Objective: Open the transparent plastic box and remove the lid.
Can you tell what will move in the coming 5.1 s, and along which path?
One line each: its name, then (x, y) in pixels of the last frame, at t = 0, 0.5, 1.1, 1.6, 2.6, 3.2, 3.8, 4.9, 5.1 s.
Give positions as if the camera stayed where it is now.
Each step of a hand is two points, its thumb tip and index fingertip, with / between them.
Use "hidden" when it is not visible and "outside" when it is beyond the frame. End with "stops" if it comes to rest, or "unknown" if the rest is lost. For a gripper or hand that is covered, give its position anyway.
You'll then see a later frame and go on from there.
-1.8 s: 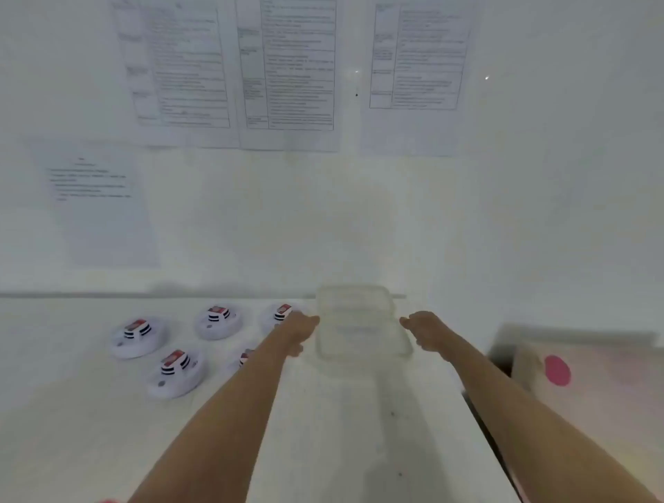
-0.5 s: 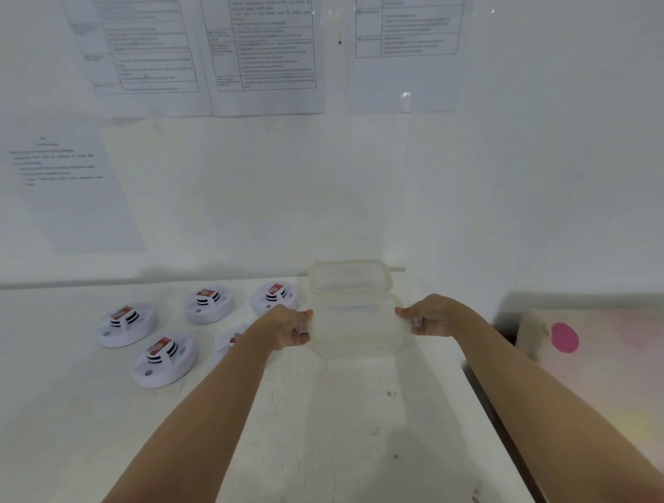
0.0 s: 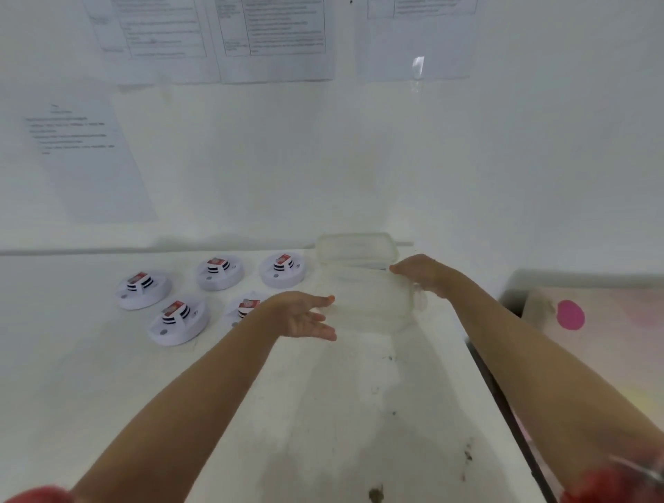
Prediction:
clear lid with green rim: (369, 294) (370, 303) (368, 302) (366, 298) (362, 293) (369, 289) (370, 368) (367, 363) (367, 363)
left hand: (336, 304)/(328, 318) (342, 308)/(339, 311) (338, 307)/(339, 311) (337, 310)/(339, 313) (321, 291)/(319, 286) (302, 293)/(307, 282) (293, 374)/(309, 380) (302, 284)/(297, 291) (312, 253)/(307, 256)
right hand: (387, 267)/(387, 276) (385, 284)/(387, 300) (385, 286)/(383, 303) (377, 283)/(375, 289) (406, 293)/(411, 289) (438, 300)/(431, 289) (455, 364)/(425, 375) (422, 292)/(425, 296) (402, 253)/(408, 259)

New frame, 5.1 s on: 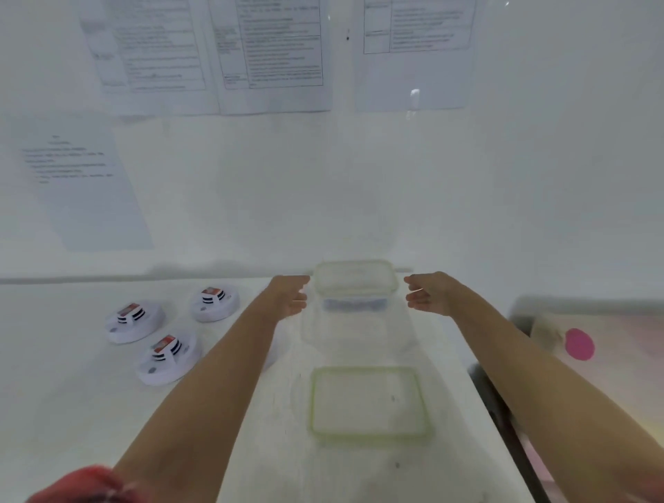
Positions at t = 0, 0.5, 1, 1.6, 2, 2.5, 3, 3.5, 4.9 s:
left hand: (309, 284)/(304, 288) (320, 278)/(323, 281) (321, 277)/(319, 281) (329, 280)/(316, 286) (333, 278)/(332, 282) (331, 277)/(330, 279) (333, 276)/(331, 278) (328, 276)/(326, 276) (291, 265)/(289, 265)
right hand: (403, 283)/(408, 289) (383, 274)/(387, 277) (387, 279)/(393, 275) (367, 266)/(374, 268) (373, 254)/(382, 271) (369, 262)/(370, 275) (369, 257)/(379, 269) (389, 271)/(400, 275) (417, 260)/(415, 260)

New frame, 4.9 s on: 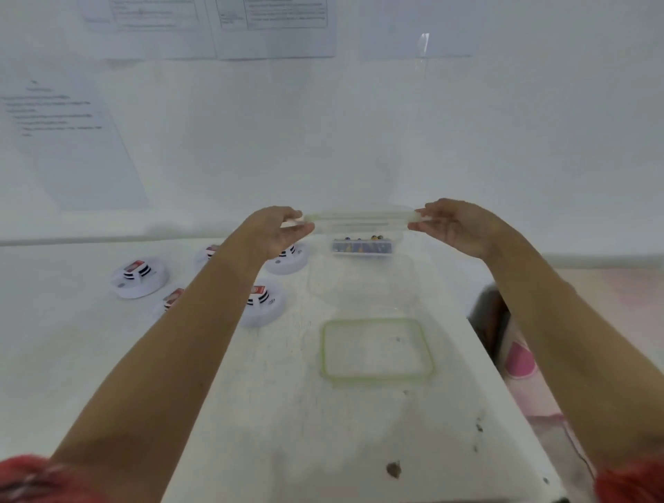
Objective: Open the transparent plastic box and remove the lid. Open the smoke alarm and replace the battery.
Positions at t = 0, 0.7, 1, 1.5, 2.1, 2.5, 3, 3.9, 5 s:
clear lid with green rim: (360, 219) (376, 343) (376, 345) (376, 331) stops
white round smoke alarm: (259, 303) (259, 303) (259, 303) (259, 303) (259, 303) (259, 303) (259, 303) (275, 241) (321, 232)
left hand: (300, 217)/(299, 216) (318, 347)/(311, 340) (320, 348)/(314, 339) (322, 332)/(317, 323) (325, 325)/(318, 319) (260, 267)/(258, 260) (238, 281)/(237, 285) (291, 238)/(277, 214) (305, 209)/(336, 213)
right hand: (425, 210)/(423, 210) (438, 351)/(432, 329) (432, 349)/(431, 331) (435, 334)/(434, 318) (432, 324)/(430, 312) (394, 245)/(386, 234) (288, 289)/(286, 288) (297, 234)/(294, 231) (312, 239)/(325, 210)

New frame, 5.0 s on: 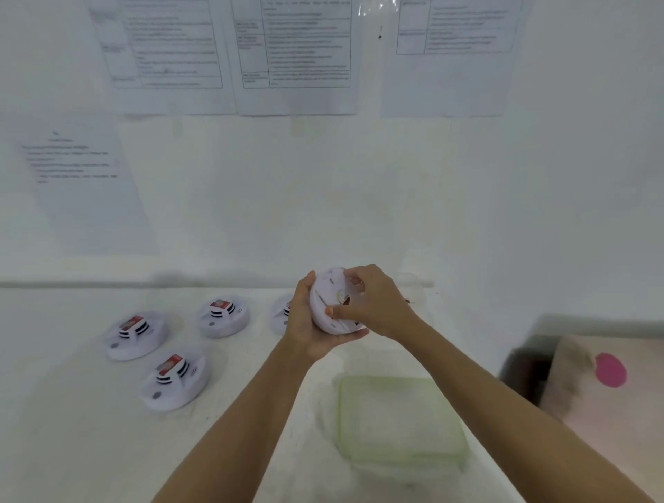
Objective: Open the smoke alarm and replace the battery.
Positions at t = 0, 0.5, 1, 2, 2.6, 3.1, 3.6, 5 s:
white round smoke alarm: (336, 301) (333, 303) (327, 310) (258, 313) (244, 322) (321, 307) (341, 311) (329, 293)
white mounting plate: (338, 301) (336, 303) (329, 310) (277, 379) (282, 424) stops
red AA battery: hidden hidden hidden (274, 324) (274, 324) (274, 324) (354, 314) (343, 303)
left hand: (320, 273)/(353, 278) (318, 273)/(345, 268) (315, 279)/(339, 278) (235, 290)/(263, 286) (230, 295)/(243, 291) (305, 279)/(320, 277) (322, 284)/(331, 291) (313, 268)/(317, 264)
right hand: (327, 309)/(342, 274) (324, 312)/(338, 277) (318, 323)/(332, 297) (283, 403)/(269, 358) (302, 340)/(303, 334) (320, 315)/(332, 310) (344, 323)/(348, 310) (341, 303)/(338, 299)

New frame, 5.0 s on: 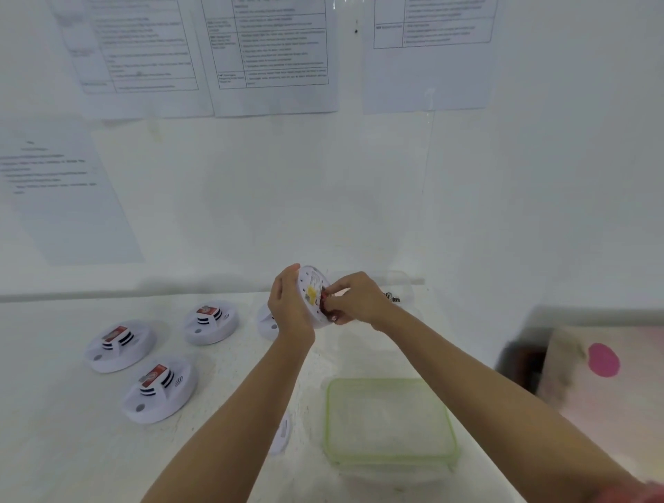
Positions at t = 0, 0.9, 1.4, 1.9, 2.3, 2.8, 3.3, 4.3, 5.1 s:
white round smoke alarm: (314, 296) (312, 292) (314, 298) (320, 298) (322, 299) (304, 294) (301, 284) (306, 281) (309, 289)
red AA battery: (329, 305) (339, 344) stops
red AA battery: (323, 301) (330, 294) (332, 303) (338, 303) (338, 302) (356, 343) (347, 344) stops
black AA battery: hidden hidden hidden hidden hidden hidden hidden (340, 286) (321, 283)
left hand: (298, 270)/(301, 266) (291, 266)/(308, 265) (298, 272)/(312, 273) (305, 274)/(313, 276) (307, 272)/(309, 272) (287, 270)/(289, 274) (281, 267)/(290, 267) (283, 264)/(295, 258) (287, 264)/(313, 263)
right hand: (327, 304)/(324, 301) (320, 303)/(328, 277) (327, 315)/(332, 303) (328, 317)/(341, 301) (329, 302)/(347, 291) (357, 334)/(358, 331) (357, 286)/(352, 286) (339, 293)/(340, 282) (316, 300)/(317, 273)

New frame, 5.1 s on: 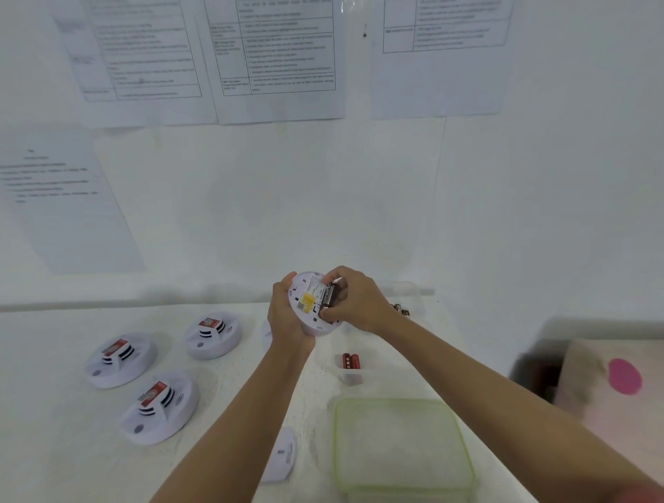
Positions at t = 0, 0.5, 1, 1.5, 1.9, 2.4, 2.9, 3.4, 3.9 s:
black AA battery: hidden hidden hidden hidden hidden hidden hidden (347, 313) (352, 290)
left hand: (293, 277)/(320, 276) (284, 279)/(300, 281) (289, 284)/(302, 285) (299, 278)/(306, 282) (300, 281)/(309, 286) (298, 278)/(304, 284) (289, 274)/(302, 272) (299, 271)/(314, 269) (296, 272)/(312, 269)
right hand: (323, 315)/(323, 286) (309, 317)/(314, 289) (316, 314)/(325, 298) (329, 317)/(333, 314) (333, 313)/(331, 305) (328, 308)/(333, 293) (375, 290)/(363, 286) (347, 315)/(350, 312) (351, 304)/(349, 289)

